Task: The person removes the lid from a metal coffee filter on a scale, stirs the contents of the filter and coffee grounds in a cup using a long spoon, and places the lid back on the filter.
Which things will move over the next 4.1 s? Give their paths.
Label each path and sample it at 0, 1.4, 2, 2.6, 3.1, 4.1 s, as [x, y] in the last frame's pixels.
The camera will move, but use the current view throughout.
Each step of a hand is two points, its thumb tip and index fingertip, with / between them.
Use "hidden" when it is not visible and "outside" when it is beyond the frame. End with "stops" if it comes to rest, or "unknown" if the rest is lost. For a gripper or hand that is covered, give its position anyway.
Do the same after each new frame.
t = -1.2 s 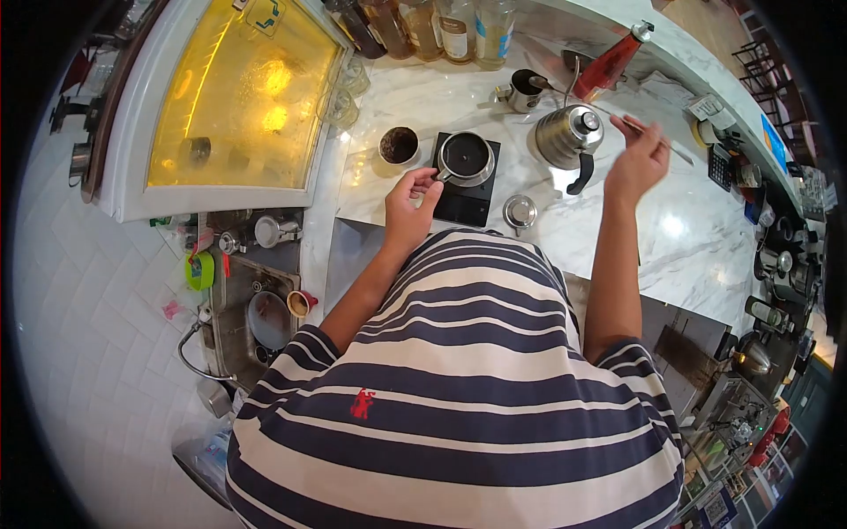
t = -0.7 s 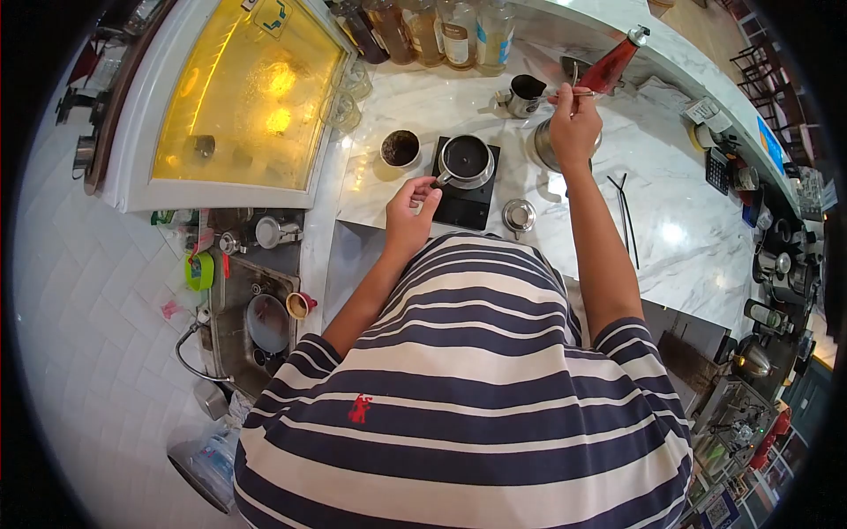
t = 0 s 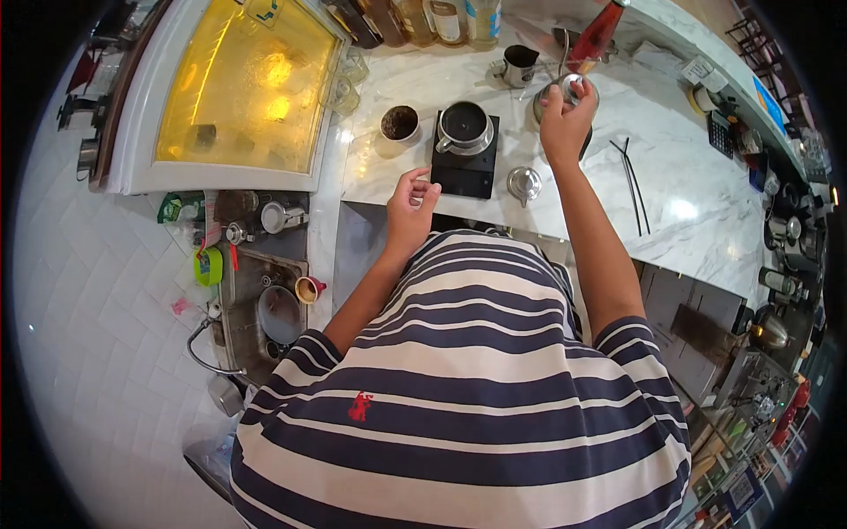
round metal filter lid: [524, 183] [488, 143] [458, 124] [466, 122] stops
left hand: [437, 187]/[427, 171] [435, 171]/[428, 153] [443, 151]/[443, 148] [435, 163]/[434, 148] [423, 201]/[422, 188] [575, 235]/[569, 223]
right hand: [554, 87]/[578, 80] [499, 164]/[497, 136] [475, 156]/[458, 119] [482, 159]/[476, 119] [548, 235]/[560, 221] [640, 231]/[647, 218]

